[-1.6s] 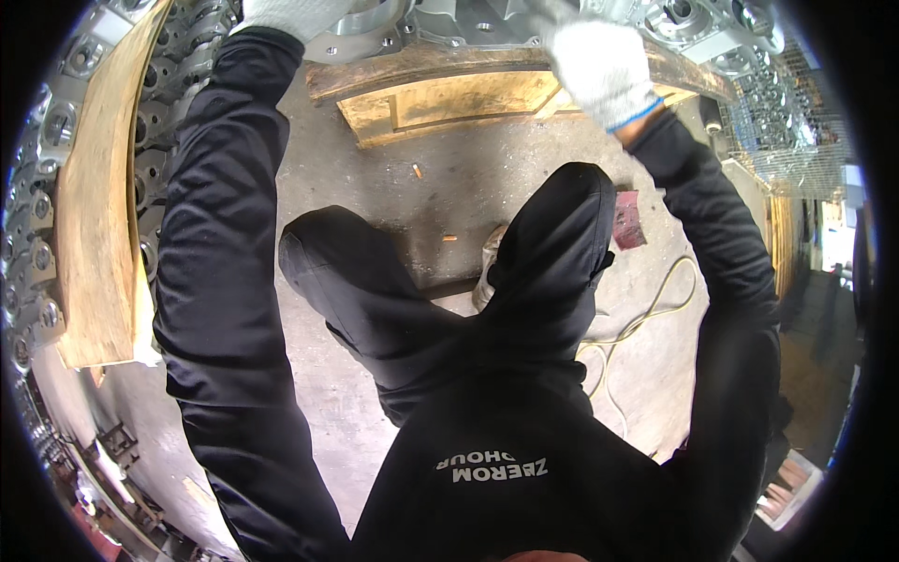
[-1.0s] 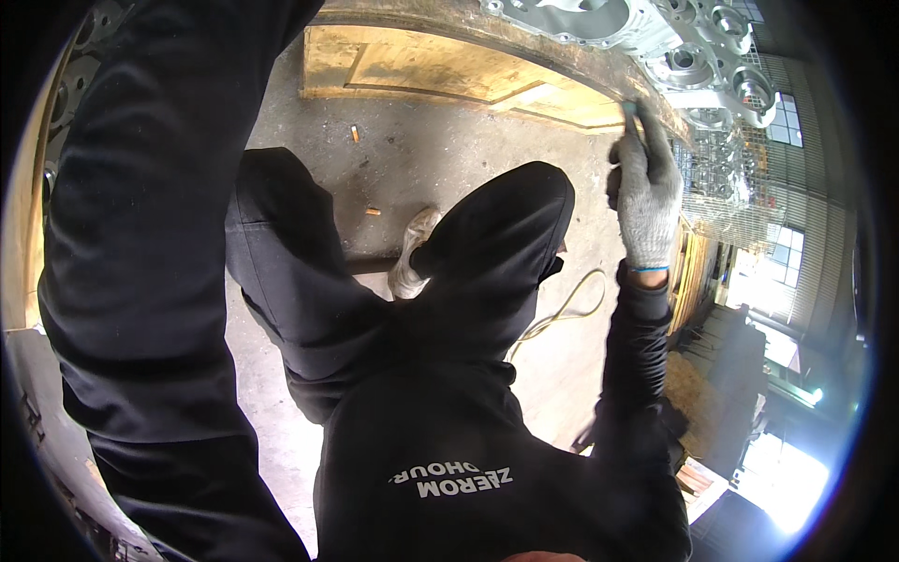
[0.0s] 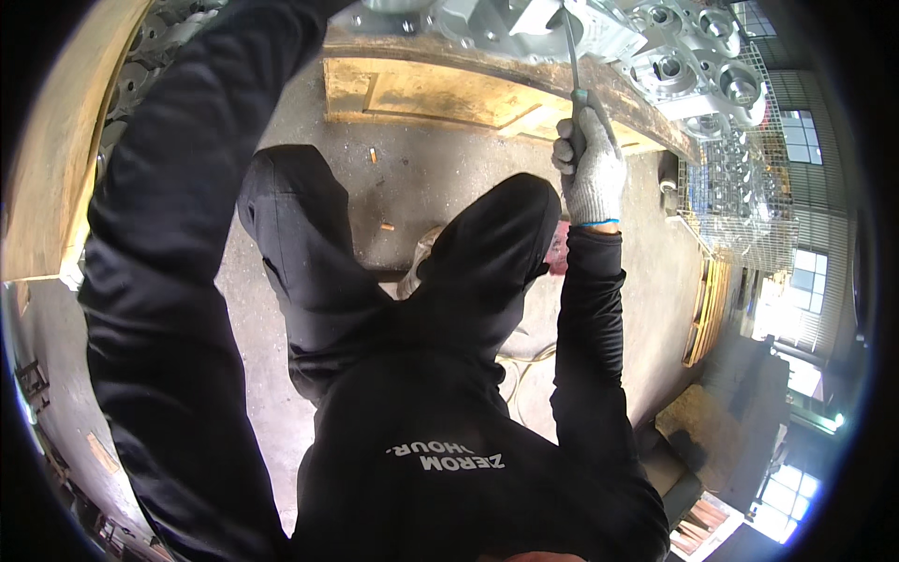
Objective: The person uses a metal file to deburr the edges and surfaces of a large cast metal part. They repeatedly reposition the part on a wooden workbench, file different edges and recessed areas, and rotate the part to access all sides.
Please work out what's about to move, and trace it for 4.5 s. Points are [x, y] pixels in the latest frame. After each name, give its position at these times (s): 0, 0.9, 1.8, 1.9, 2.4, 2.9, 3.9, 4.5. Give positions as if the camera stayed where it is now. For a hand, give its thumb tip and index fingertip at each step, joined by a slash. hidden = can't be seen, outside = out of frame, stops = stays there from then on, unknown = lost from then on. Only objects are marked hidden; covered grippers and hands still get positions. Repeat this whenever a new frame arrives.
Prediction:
metal file with dark green handle: [576, 79] [558, 25] [548, 43] [539, 68] [518, 65] [559, 31] [562, 28] [552, 40]
large cast metal housing: [485, 22] [474, 39] [494, 21] [489, 15] [493, 22] [489, 21] [493, 18] [498, 14]
right hand: [586, 114]/[579, 95] [534, 49]/[539, 34] [506, 70]/[531, 43] [512, 83]/[537, 66] [500, 82]/[519, 69] [557, 59]/[545, 50] stops

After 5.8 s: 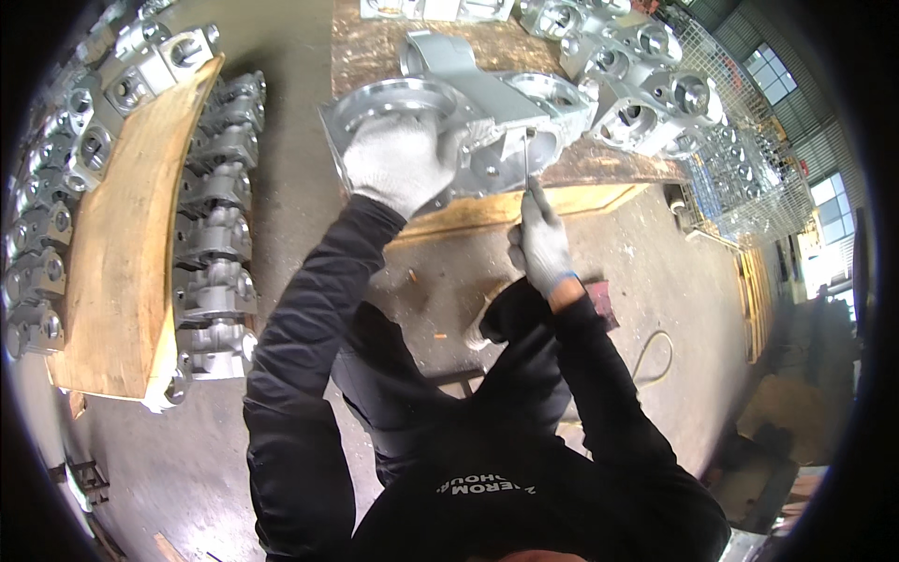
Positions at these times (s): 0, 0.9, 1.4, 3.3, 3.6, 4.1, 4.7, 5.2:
metal file with dark green handle: [528, 171] [534, 168] [530, 173] [535, 189] [542, 189] [535, 175] [541, 224] [502, 192]
left hand: [460, 130]/[424, 131] [457, 138]/[423, 142] [440, 126]/[420, 115] [522, 212]/[517, 197] [544, 207]/[538, 196] [552, 190]/[528, 207] [469, 236]/[460, 211] [347, 259]/[344, 235]
right hand: [534, 195]/[532, 179] [532, 183]/[528, 170] [533, 195]/[526, 189] [547, 207]/[539, 213] [548, 212]/[548, 214] [542, 189]/[541, 193] [547, 258]/[534, 252] [502, 233]/[530, 199]

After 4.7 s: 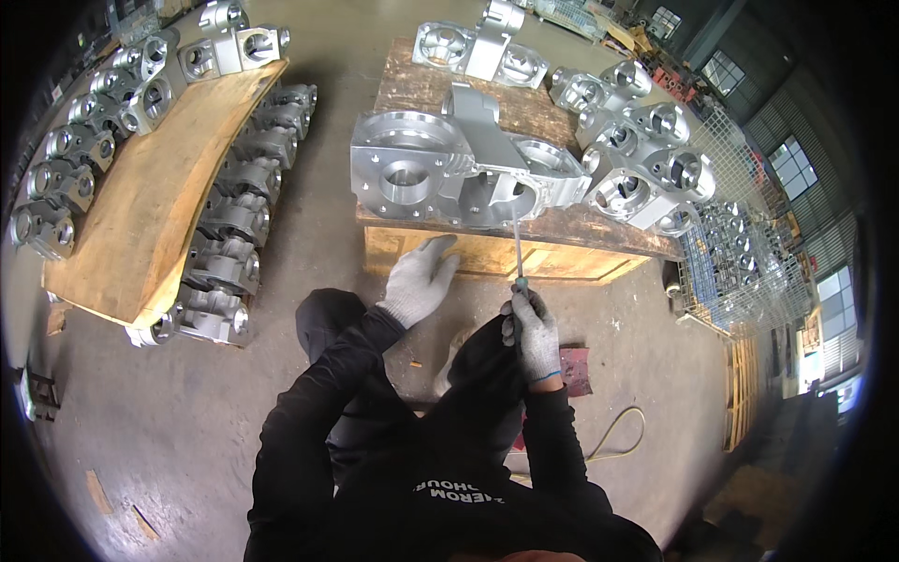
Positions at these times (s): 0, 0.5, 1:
metal file with dark green handle: [520, 264] [493, 234] [488, 289]
left hand: [453, 260]/[451, 238] [348, 255]/[351, 234] [289, 181]/[289, 157]
right hand: [519, 294]/[510, 290] [485, 268]/[516, 244] [502, 291]/[521, 279]

